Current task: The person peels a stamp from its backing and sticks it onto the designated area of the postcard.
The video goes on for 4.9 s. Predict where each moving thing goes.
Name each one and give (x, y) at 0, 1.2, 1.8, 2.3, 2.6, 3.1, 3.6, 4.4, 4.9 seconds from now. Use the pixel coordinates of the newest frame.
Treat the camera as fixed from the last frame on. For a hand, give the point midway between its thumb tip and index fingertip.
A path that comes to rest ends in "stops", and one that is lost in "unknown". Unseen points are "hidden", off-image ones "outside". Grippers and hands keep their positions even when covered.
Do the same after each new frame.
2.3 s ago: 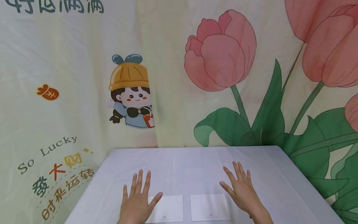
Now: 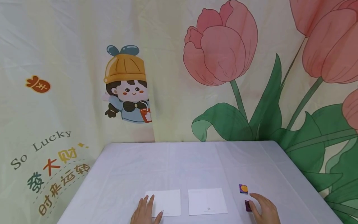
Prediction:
dark purple stamp: (248, 206) (248, 206) (248, 207) (247, 207) (247, 207) (245, 208) (245, 207) (223, 202) (205, 205)
left hand: (150, 202) (157, 213) (156, 214) (156, 215) (156, 215) (156, 214) (157, 212) (182, 209) (190, 205)
right hand: (239, 196) (237, 207) (236, 208) (235, 208) (234, 208) (235, 208) (237, 204) (216, 194) (200, 198)

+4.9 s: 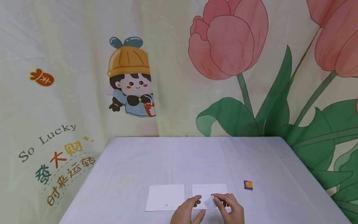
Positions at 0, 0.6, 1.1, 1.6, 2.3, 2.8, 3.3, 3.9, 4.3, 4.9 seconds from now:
dark purple stamp: (210, 202) (204, 203) (203, 204) (201, 202) stops
right hand: (204, 194) (198, 195) (197, 195) (197, 196) (198, 195) (195, 193) (190, 197) (189, 200) (190, 199) (193, 199)

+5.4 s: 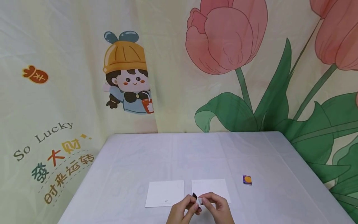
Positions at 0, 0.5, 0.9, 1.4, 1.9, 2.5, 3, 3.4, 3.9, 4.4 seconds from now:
white stamp backing paper: (200, 201) (200, 198) (203, 195) (207, 194) (218, 190) (250, 192) (254, 195) stops
right hand: (191, 194) (193, 193) (196, 190) (201, 187) (211, 183) (243, 186) (249, 193) (251, 195) (250, 194) (248, 191)

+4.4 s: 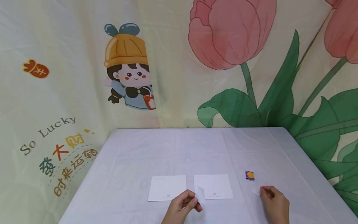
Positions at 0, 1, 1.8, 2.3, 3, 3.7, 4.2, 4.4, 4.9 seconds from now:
dark purple stamp: (200, 195) (201, 194) (201, 196) (201, 196) (199, 198) (198, 196) (190, 182) (187, 178) (183, 176)
left hand: (189, 197) (189, 196) (189, 197) (189, 196) (183, 188) (183, 187) (176, 176) (174, 171) (170, 169)
right hand: (251, 187) (202, 184) (197, 189) (197, 190) (194, 196) (192, 196) (185, 184) (182, 179) (177, 179)

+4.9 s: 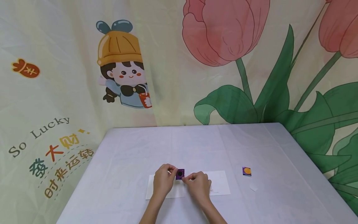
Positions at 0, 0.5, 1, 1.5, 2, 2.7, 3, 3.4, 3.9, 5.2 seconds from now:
left hand: (167, 168) (166, 172) (166, 172) (166, 173) (166, 173) (163, 170) (164, 171) (156, 168) (149, 182) (150, 185)
right hand: (175, 177) (173, 181) (173, 181) (174, 181) (174, 180) (175, 180) (174, 180) (174, 175) (163, 179) (163, 177)

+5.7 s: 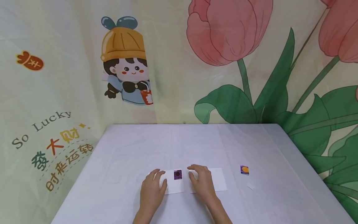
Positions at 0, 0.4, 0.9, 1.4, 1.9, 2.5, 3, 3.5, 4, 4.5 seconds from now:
left hand: (157, 174) (181, 177) (195, 190) (196, 195) (196, 196) unknown
right hand: (180, 168) (207, 163) (233, 167) (234, 170) stops

